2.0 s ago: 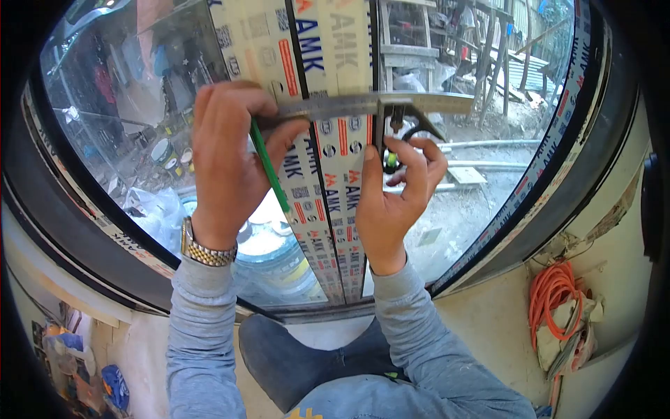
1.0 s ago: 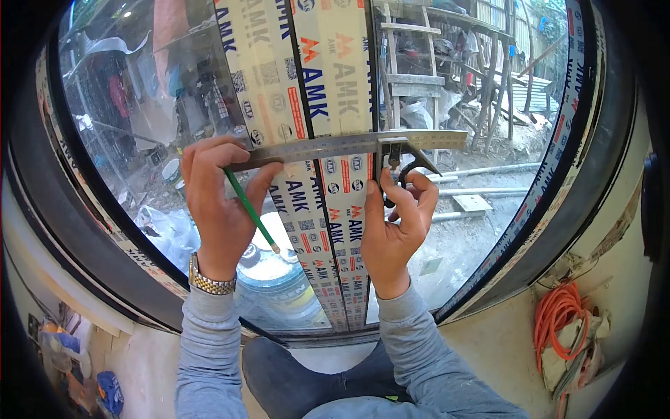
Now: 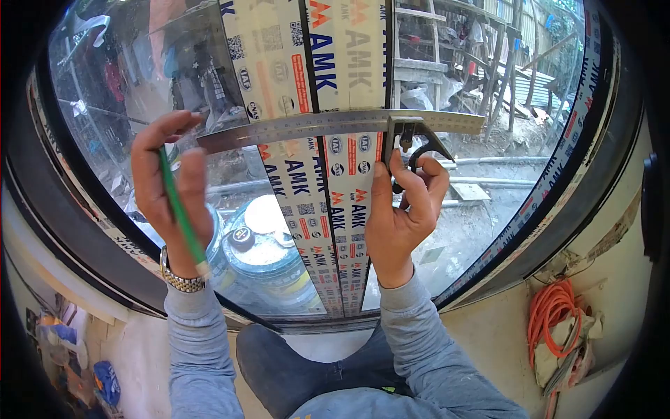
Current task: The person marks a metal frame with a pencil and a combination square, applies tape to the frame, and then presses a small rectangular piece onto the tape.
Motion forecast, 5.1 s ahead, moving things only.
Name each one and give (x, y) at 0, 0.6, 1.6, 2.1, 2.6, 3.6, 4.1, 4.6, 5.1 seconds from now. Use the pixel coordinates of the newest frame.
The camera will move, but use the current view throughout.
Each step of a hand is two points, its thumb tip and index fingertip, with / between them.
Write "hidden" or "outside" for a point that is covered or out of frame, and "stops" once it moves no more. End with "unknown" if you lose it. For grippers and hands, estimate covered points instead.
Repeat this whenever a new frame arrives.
green pencil: (181, 212) (210, 186) (213, 162) (214, 161) (215, 161) (284, 146) (304, 141) (324, 133) (289, 122)
left hand: (193, 144)/(184, 123) (240, 152)/(236, 138) (253, 138)/(243, 135) (246, 138)/(238, 136) (250, 144)/(239, 140) (313, 135)/(311, 123) (326, 128)/(333, 117) (352, 122)/(352, 113) (319, 111)/(318, 106)

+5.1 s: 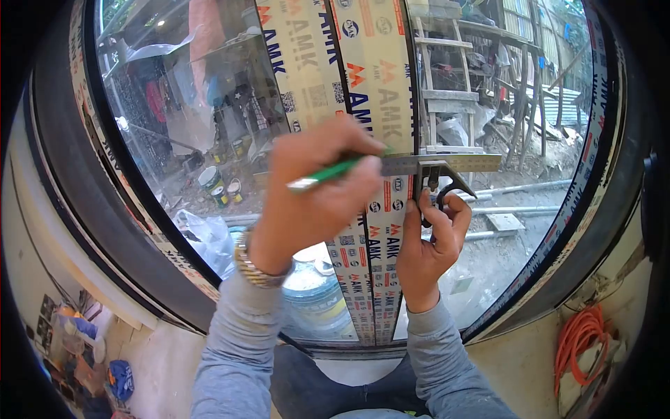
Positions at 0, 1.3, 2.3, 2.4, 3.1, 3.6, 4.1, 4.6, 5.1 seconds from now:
green pencil: (335, 170) (259, 191) (221, 222) (219, 222) stops
left hand: (359, 161)/(357, 157) (278, 182)/(283, 177) (235, 212)/(237, 200) (234, 212)/(236, 200) (233, 217)/(234, 206) stops

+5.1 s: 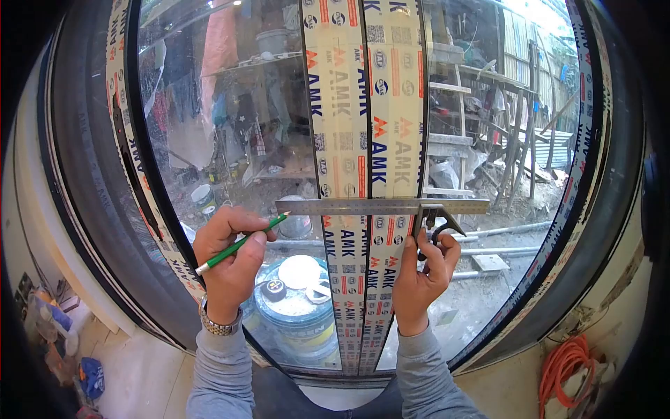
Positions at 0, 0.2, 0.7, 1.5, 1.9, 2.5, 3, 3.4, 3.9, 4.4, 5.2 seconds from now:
metal combination square: (419, 208) (420, 208) (418, 209) (417, 208) (417, 208) (418, 207) (430, 85) (429, 66) (428, 60) stops
green pencil: (243, 243) (245, 242) (255, 240) (381, 217) (330, 213) (291, 208) (250, 168) (245, 152) (242, 129) (349, 8) (370, 17)
left hand: (257, 236)/(259, 226) (259, 233)/(262, 224) (267, 234)/(270, 224) (390, 214)/(397, 202) (351, 211)/(350, 205) (306, 205)/(315, 195) (261, 160)/(275, 146) (256, 145)/(271, 130) (257, 118)/(272, 104) (365, 12)/(374, 11) (385, 23)/(389, 25)
right hand: (408, 243)/(415, 234) (408, 243)/(415, 235) (407, 243)/(417, 232) (408, 242)/(418, 231) (408, 242)/(417, 231) (407, 240)/(418, 231) (426, 137)/(436, 123) (427, 111)/(435, 101) stops

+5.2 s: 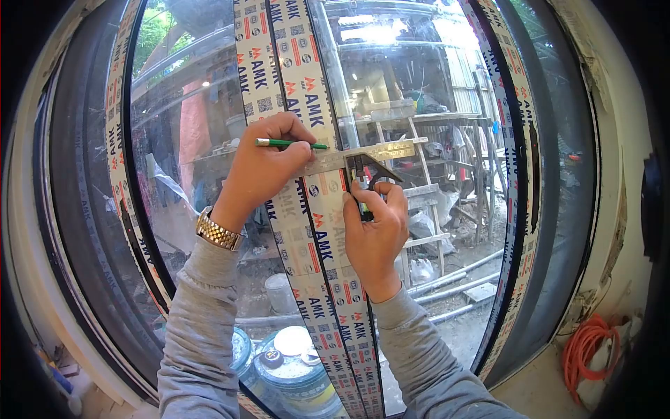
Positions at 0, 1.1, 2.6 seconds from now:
metal combination square: (347, 159) (346, 159) (242, 333)
green pencil: (292, 144) (306, 145) (232, 362)
left hand: (303, 146)/(306, 146) (312, 148)/(310, 150) (246, 354)/(237, 357)
right hand: (350, 199)/(355, 188) (350, 199)/(356, 190) (395, 321)/(406, 302)

